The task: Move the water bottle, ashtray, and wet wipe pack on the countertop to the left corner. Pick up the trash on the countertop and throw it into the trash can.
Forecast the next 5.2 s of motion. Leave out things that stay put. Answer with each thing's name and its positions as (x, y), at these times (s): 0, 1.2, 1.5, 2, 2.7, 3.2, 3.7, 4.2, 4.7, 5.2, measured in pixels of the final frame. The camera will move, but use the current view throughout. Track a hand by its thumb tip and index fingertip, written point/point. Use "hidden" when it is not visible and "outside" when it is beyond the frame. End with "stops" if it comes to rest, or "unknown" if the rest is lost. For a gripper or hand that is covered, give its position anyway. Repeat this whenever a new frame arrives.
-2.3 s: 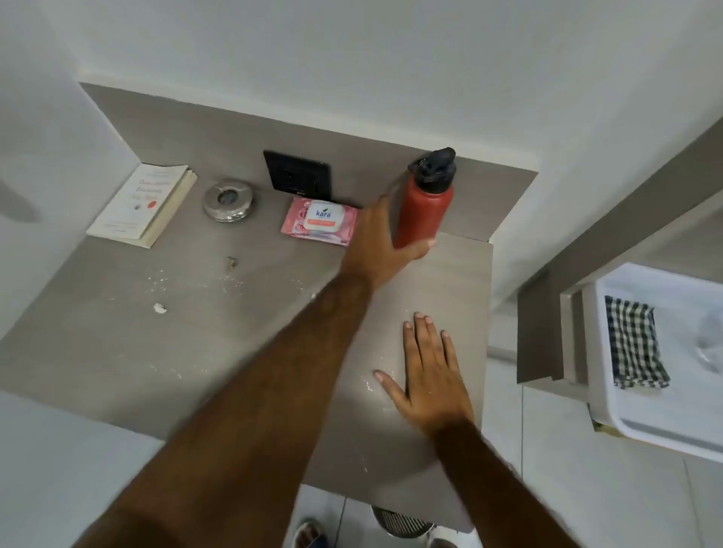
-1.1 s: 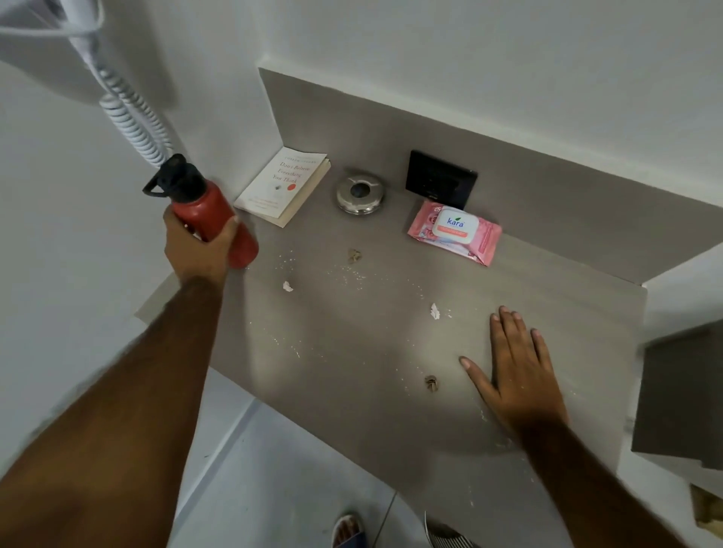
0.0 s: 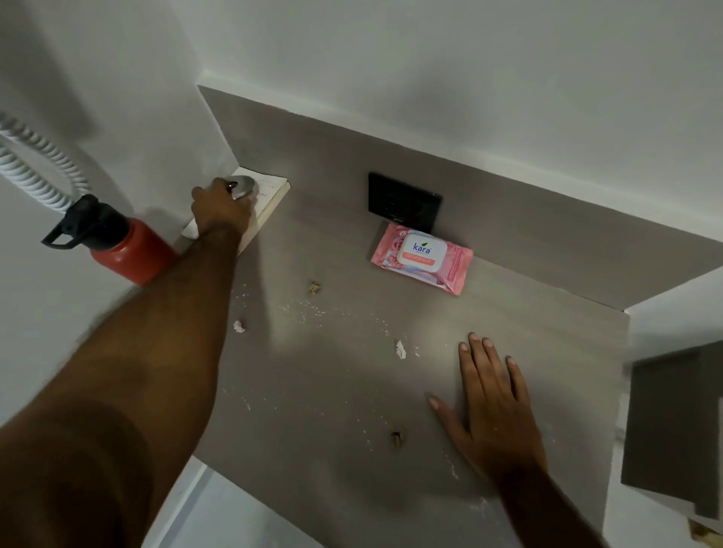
pink wet wipe pack: (421, 258) (237, 218) (262, 247) (202, 228) (228, 223) stops
dark brown trash scrap: (396, 438) (396, 438) (396, 438) (396, 438) (396, 438) (396, 438) (396, 438) (356, 358) (320, 287) (305, 295)
left hand: (253, 199)/(225, 190) (221, 211)/(193, 211) (229, 215)/(203, 188) (239, 244)/(223, 220) (265, 244)/(226, 221) (280, 291)/(242, 264) (277, 401)/(232, 379) stops
right hand: (436, 394)/(468, 347) (437, 395)/(469, 347) (438, 396)/(470, 346) (439, 395)/(470, 346) (438, 395)/(470, 345) (438, 394)/(470, 345) (395, 450)/(402, 391) (404, 345)/(403, 335) (325, 293)/(322, 291) (314, 294)/(310, 291)

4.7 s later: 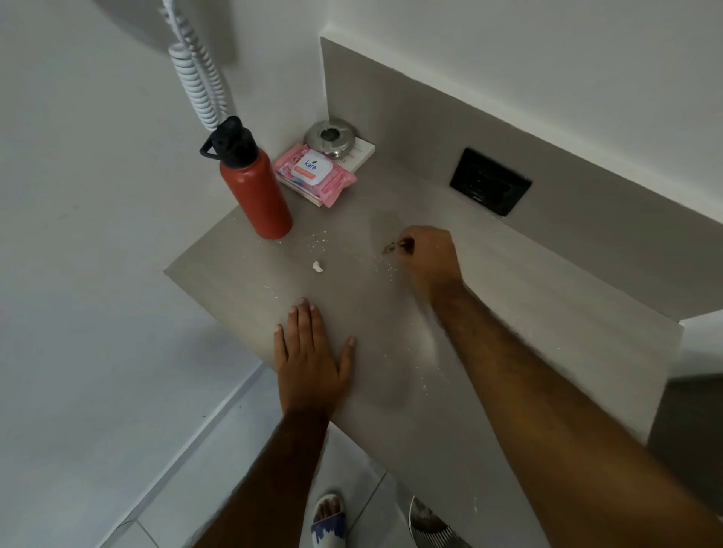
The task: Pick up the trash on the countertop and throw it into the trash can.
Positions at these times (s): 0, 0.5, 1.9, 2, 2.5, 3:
dark brown trash scrap: (403, 243) (383, 250) (552, 442) (606, 502) outside hidden
left hand: (348, 337)/(308, 309) (347, 338)/(309, 311) (466, 421)/(434, 363) (506, 457)/(471, 392) (509, 460)/(471, 396) (510, 463)/(472, 396)
right hand: (405, 250)/(402, 249) (392, 250)/(384, 248) (566, 453)/(552, 441) (625, 515)/(609, 499) outside outside

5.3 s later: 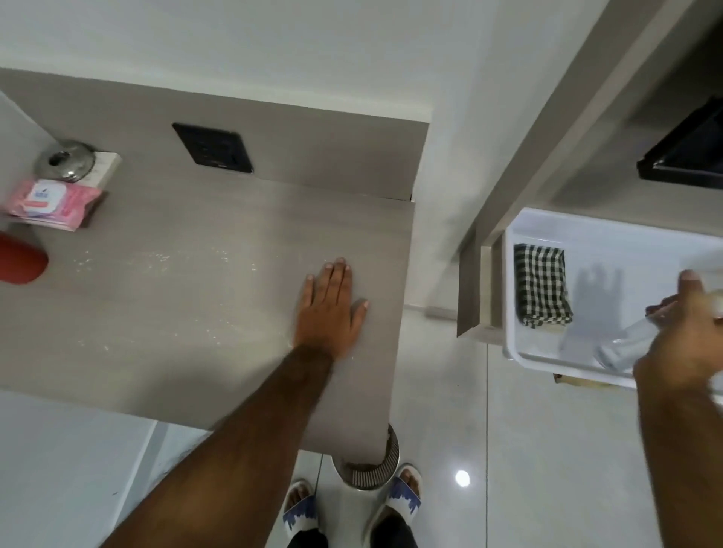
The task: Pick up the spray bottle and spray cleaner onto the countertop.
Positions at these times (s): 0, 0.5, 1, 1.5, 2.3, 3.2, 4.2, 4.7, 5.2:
clear spray bottle: (638, 339) (329, 287) (248, 293) (172, 313) (317, 309) (211, 383) (316, 314) (578, 282) (678, 277)
left hand: (362, 301)/(343, 270) (186, 323)/(163, 298) (47, 333)/(13, 327) (29, 329)/outside (29, 326)/outside (82, 333)/(45, 325) (196, 324)/(178, 305) (380, 329)/(363, 293) (378, 331)/(362, 291)
right hand: (699, 276)/(691, 286) (290, 249)/(301, 232) (182, 291)/(218, 253) (103, 306)/(111, 292) (267, 287)/(275, 276) (147, 384)/(150, 374) (291, 273)/(307, 273) (587, 253)/(590, 254) (705, 254)/(708, 252)

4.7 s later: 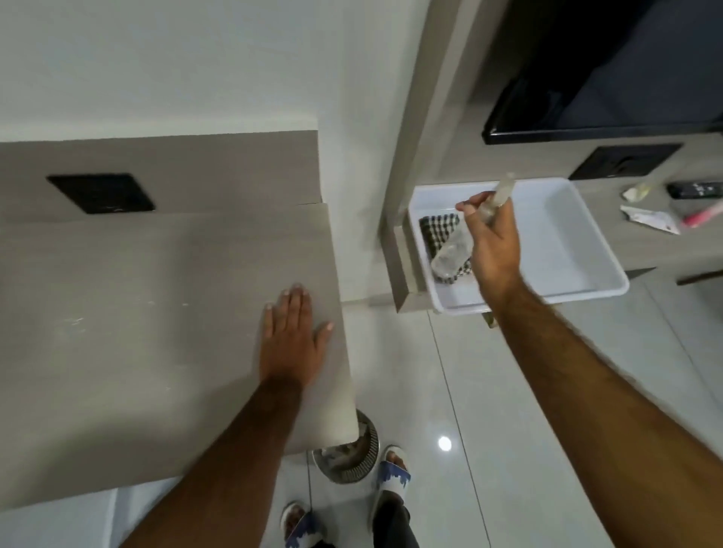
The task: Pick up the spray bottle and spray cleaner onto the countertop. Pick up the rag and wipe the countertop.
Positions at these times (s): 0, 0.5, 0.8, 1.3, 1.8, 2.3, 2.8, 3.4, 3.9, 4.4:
clear spray bottle: (467, 235) (537, 214) (538, 213) (532, 211) (532, 211) (532, 211) hidden hidden hidden hidden
checkered rag: (438, 237) (438, 237) (438, 237) (438, 237) (449, 239) (327, 286) (141, 376) outside outside (150, 304)
left hand: (324, 323)/(300, 297) (323, 326)/(299, 295) (322, 328)/(298, 295) (325, 326)/(300, 296) (326, 323)/(299, 292) (293, 265)/(291, 265) (110, 370)/(87, 363) outside outside (160, 333)/(149, 314)
right hand: (464, 210)/(467, 210) (547, 192)/(548, 189) (539, 197)/(542, 197) (478, 226)/(483, 250) (447, 251)/(457, 254) (340, 295)/(329, 280) (136, 359)/(159, 331) (177, 256)/(185, 236) (179, 256)/(187, 236) (216, 261)/(209, 243)

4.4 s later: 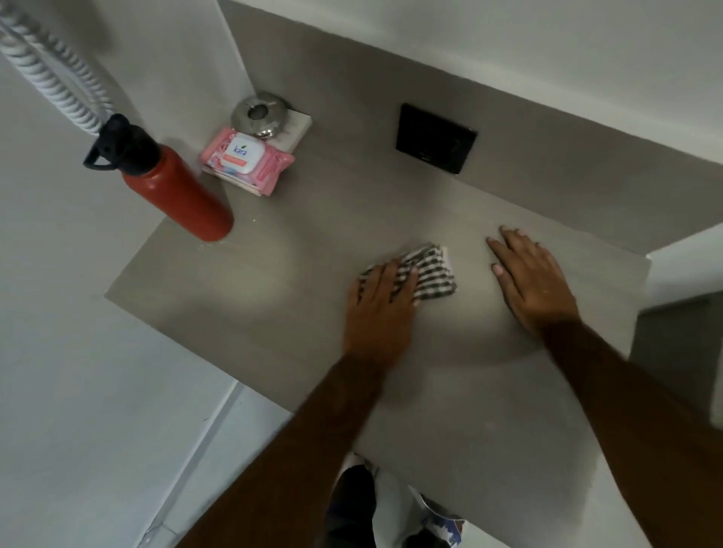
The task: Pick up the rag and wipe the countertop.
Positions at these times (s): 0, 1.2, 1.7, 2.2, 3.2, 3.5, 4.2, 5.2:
checkered rag: (416, 275) (542, 310) (531, 337) (406, 294) (399, 367) (219, 271) (343, 306) (332, 282)
left hand: (410, 307)/(407, 281) (545, 341)/(539, 309) (536, 372)/(533, 341) (418, 327)/(407, 299) (388, 395)/(390, 367) (218, 298)/(210, 278) (202, 231)/(134, 231) (331, 317)/(354, 289)
right hand: (499, 266)/(494, 238) (609, 310)/(601, 280) (588, 307)/(596, 273) (575, 305)/(597, 275) (466, 292)/(504, 267) (442, 265)/(482, 241) stops

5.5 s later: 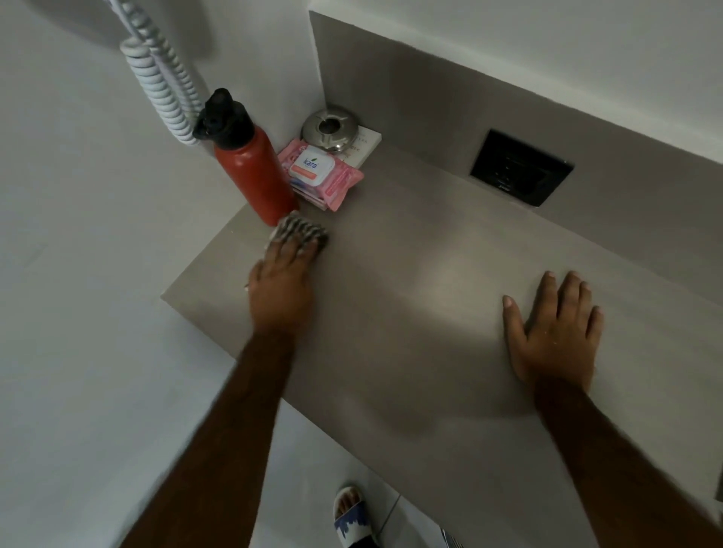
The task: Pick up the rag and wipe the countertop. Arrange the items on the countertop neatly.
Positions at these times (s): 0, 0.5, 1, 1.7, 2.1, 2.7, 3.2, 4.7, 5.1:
red water bottle: (251, 165) (251, 165) (251, 165) (251, 165) hidden hidden hidden (265, 164) (456, 198)
checkered rag: (295, 235) (256, 239) (306, 254) (469, 354) outside outside hidden hidden hidden
left hand: (305, 271)/(311, 240) (277, 274)/(275, 241) (327, 291)/(327, 254) (460, 374)/(449, 359) outside outside outside (305, 280)/(274, 248) (314, 283)/(273, 250)
right hand: (515, 302)/(560, 277) (516, 301)/(559, 278) (518, 298)/(560, 276) (506, 385)/(518, 362) outside outside outside (237, 192)/(266, 158) (415, 217)/(475, 181)

